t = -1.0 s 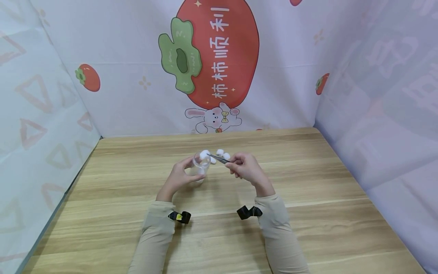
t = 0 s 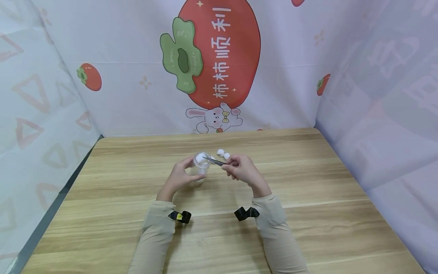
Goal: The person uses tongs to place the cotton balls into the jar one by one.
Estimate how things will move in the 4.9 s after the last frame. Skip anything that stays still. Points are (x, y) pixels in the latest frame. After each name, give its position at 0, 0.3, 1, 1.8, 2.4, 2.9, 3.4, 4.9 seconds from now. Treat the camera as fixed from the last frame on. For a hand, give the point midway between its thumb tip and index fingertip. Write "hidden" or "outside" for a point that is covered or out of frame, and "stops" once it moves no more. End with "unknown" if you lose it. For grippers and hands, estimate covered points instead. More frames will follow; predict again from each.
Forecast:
metal tweezers: (215, 161) (214, 161) (214, 161) (215, 159) (217, 158) (222, 157) (223, 157) (219, 164)

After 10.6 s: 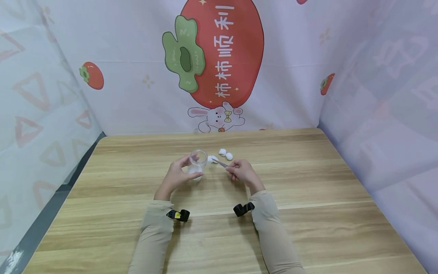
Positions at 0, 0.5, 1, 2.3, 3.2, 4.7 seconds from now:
metal tweezers: (222, 164) (223, 162) (225, 160) (227, 156) (225, 156) (217, 160)
white cotton ball: (210, 159) (211, 156) (212, 154) (212, 150) (210, 150) (202, 155)

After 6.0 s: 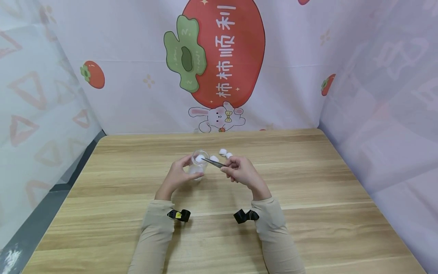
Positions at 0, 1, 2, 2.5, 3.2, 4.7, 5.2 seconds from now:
metal tweezers: (215, 163) (215, 161) (223, 157) (225, 157) (226, 159) (226, 162) (225, 163)
right hand: (223, 171) (223, 169) (230, 165) (231, 164) (231, 165) (231, 170) (230, 170)

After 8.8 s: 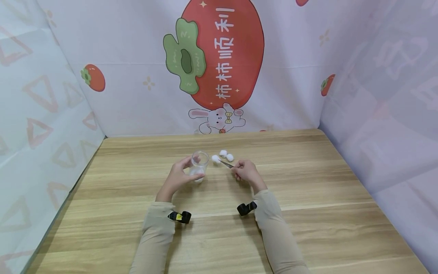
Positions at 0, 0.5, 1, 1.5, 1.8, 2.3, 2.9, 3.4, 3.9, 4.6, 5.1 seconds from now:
metal tweezers: (228, 164) (228, 163) (230, 163) (231, 161) (231, 160) (231, 159) stops
white cotton ball: (216, 158) (217, 157) (218, 156) (218, 155) (217, 153) (217, 152) (217, 150) (217, 149) (217, 148) (214, 148) (213, 148)
right hand: (233, 172) (234, 171) (236, 170) (236, 169) (236, 168) stops

